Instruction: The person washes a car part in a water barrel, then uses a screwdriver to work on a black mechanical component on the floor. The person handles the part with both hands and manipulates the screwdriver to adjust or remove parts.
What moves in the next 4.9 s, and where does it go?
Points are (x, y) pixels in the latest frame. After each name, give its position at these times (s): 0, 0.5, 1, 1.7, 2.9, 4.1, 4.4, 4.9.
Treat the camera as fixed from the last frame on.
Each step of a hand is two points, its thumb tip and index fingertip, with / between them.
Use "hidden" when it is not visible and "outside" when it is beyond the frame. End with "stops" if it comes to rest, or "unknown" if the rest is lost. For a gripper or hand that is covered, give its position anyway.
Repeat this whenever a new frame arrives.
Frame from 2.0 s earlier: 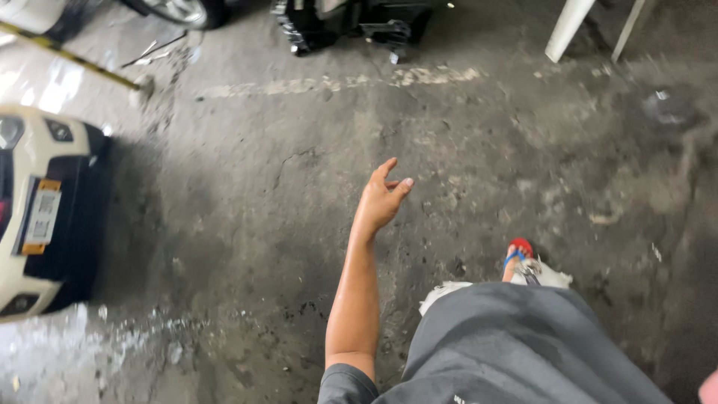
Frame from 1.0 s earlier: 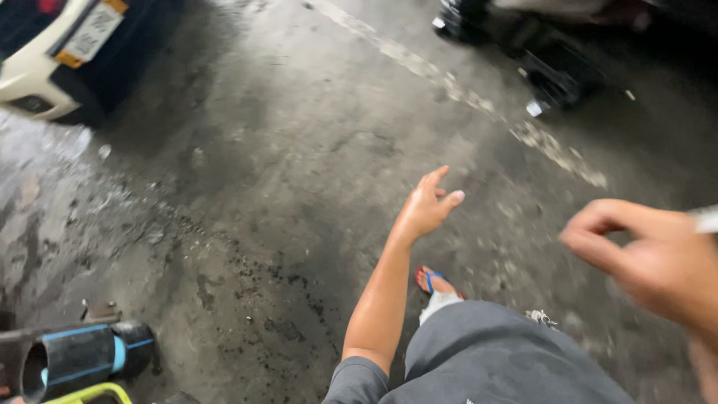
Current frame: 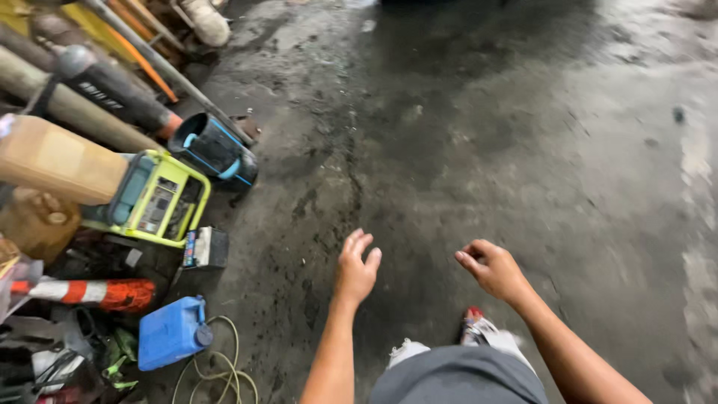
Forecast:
left hand: (377, 250)/(370, 237) (340, 179)/(333, 175) (316, 31)/(312, 25) outside outside outside outside outside
right hand: (459, 257)/(466, 258) (408, 131)/(417, 133) (357, 31)/(361, 31) outside outside outside outside outside

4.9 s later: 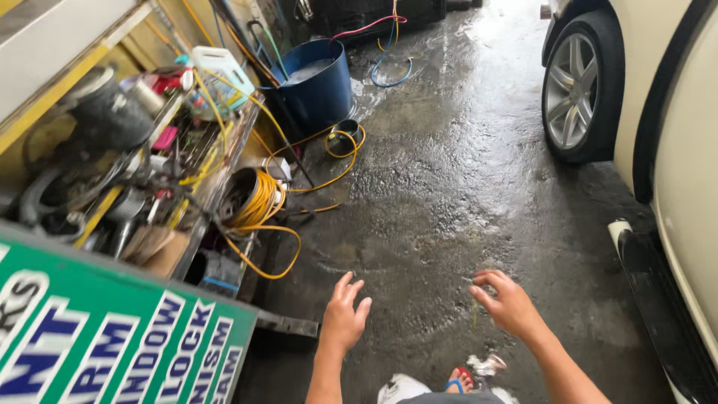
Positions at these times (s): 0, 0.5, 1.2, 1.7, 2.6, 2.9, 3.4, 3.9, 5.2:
left hand: (368, 298)/(360, 281) (343, 196)/(337, 189) (334, 80)/(330, 77) (322, 51)/(318, 52) (336, 40)/(333, 45) (325, 63)/(323, 69) stops
right hand: (473, 290)/(475, 283) (432, 154)/(437, 153) (390, 42)/(394, 43) (366, 6)/(368, 10) (344, 16)/(345, 20) (336, 40)/(338, 42) (322, 77)/(320, 76) (319, 87)/(325, 88) (317, 87)/(324, 89)

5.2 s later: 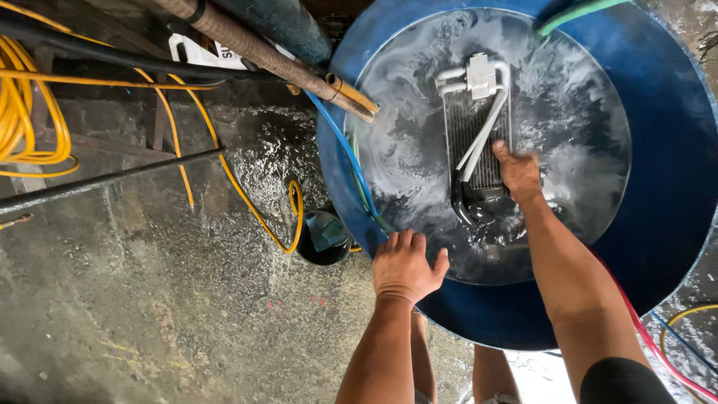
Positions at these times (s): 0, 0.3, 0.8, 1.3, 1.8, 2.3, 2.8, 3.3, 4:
silver finned evaporator core with pipes and black hoses: (476, 137) (478, 131) (481, 132) (481, 133) (482, 132) (485, 131) (490, 132) (476, 151) hidden
right hand: (493, 143)/(508, 152) (494, 139)/(508, 158) (500, 140)/(501, 151) (499, 140)/(508, 150) (501, 138)/(509, 149) (502, 138)/(509, 146) (507, 142)/(509, 165) (524, 76)/(541, 70) (522, 163)/(546, 140)

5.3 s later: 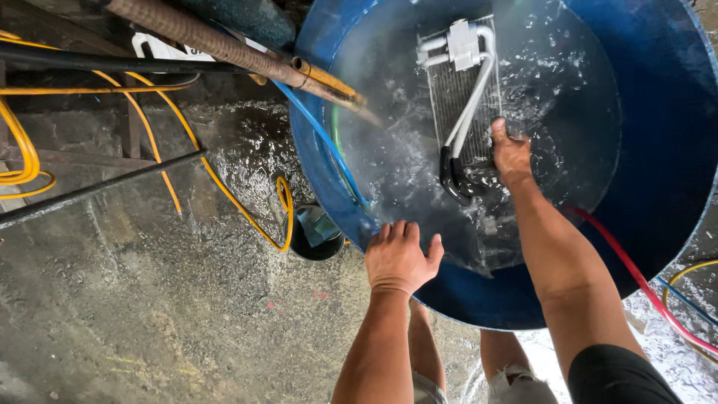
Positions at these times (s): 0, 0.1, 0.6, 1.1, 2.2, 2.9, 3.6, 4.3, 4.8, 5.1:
left hand: (435, 237)/(414, 236) (435, 237)/(414, 235) (435, 237)/(413, 237) (435, 237)/(413, 232) (434, 237)/(412, 233) (435, 238)/(413, 234) (421, 144)/(415, 149) (453, 114)/(449, 104) (441, 120)/(440, 99) (438, 126)/(441, 95)
right hand: (496, 121)/(513, 136) (496, 118)/(511, 129) (503, 117)/(509, 128) (526, 110)/(513, 125) (526, 113)/(509, 134) (505, 137)/(529, 120) (504, 149)/(526, 122) (508, 151)/(514, 137) (504, 142)/(503, 128) (505, 140)/(505, 127)

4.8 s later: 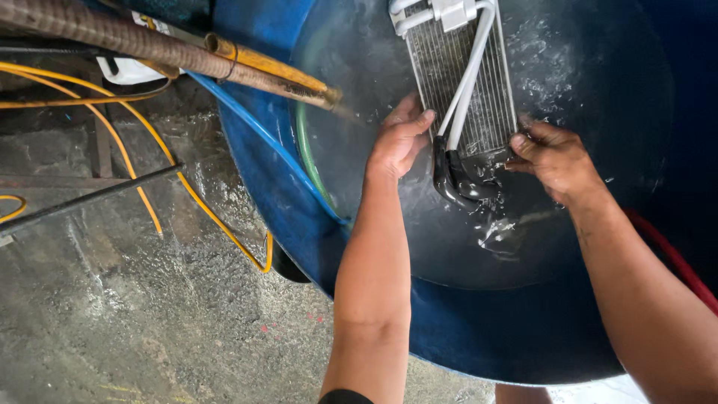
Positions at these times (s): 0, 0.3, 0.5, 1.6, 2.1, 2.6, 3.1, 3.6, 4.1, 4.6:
left hand: (431, 113)/(429, 87) (427, 120)/(430, 82) stops
right hand: (513, 135)/(511, 118) (514, 132)/(513, 116) (518, 130)/(516, 115) (521, 129)/(525, 120) (519, 130)/(519, 119) (520, 130)/(518, 116) stops

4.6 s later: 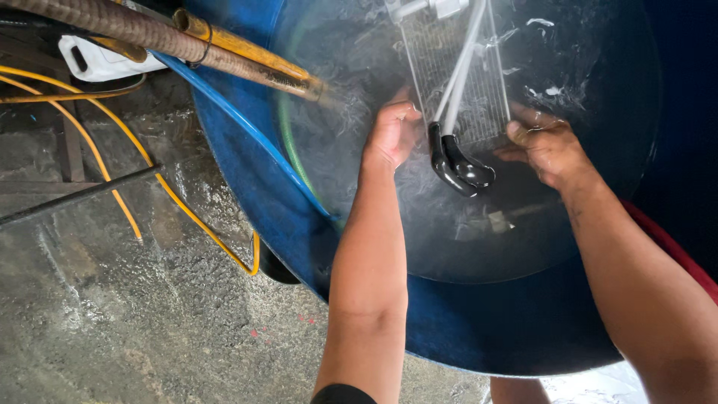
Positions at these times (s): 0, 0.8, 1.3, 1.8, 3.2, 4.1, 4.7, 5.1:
silver finned evaporator core with pipes and black hoses: (454, 79) (458, 77) (458, 78) (458, 77) (462, 77) (476, 75) (462, 75) (455, 77)
left hand: (413, 112)/(427, 77) (415, 108)/(428, 70) (415, 107)/(429, 69) (413, 110)/(425, 69) (418, 106)/(429, 66) (425, 94)/(441, 76) (415, 102)/(431, 67) (409, 106)/(428, 72)
right hand: (506, 122)/(506, 108) (512, 120)/(509, 107) (510, 119)/(509, 103) (509, 120)/(508, 103) (510, 120)/(510, 102) (516, 117)/(520, 100) (512, 124)/(516, 103) (503, 128)/(499, 105)

